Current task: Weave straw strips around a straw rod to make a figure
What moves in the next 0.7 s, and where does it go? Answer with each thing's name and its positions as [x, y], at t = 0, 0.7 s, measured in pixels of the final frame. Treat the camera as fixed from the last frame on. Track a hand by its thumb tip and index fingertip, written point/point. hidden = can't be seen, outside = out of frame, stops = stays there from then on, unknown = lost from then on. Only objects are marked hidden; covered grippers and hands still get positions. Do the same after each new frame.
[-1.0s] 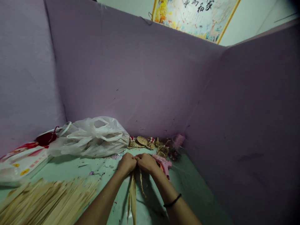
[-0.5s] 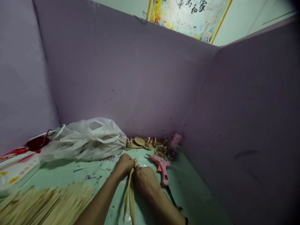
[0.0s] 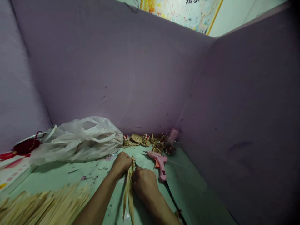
right hand: [139, 176]/[138, 175] [136, 183]/[136, 180]

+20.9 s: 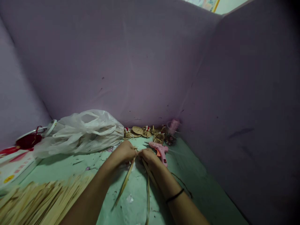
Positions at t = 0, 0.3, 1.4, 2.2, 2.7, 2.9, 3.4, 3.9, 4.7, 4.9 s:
left hand: [136, 156]/[135, 160] [136, 158]/[136, 160] [134, 157]/[133, 157] [130, 159]/[132, 160] [139, 159]/[136, 159] [133, 152]/[134, 157] [133, 159]/[135, 161] [136, 161]/[135, 160] [133, 160]/[133, 161] [131, 160]/[131, 163]

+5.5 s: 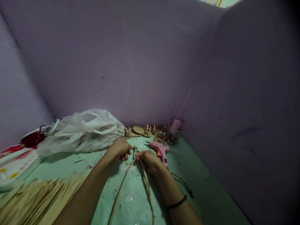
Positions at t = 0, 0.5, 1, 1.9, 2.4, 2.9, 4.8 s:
left hand: [133, 148]/[133, 152] [135, 160]/[135, 162] [136, 157]/[132, 159] [134, 162]/[134, 160] [133, 152]/[133, 157] [134, 162]/[134, 164] [132, 161]/[132, 165]
right hand: [140, 160]/[138, 159] [139, 161]/[136, 160] [133, 161]/[135, 162] [136, 161]/[137, 161] [137, 160]/[136, 161] [139, 162]/[136, 162] [136, 164]/[137, 164]

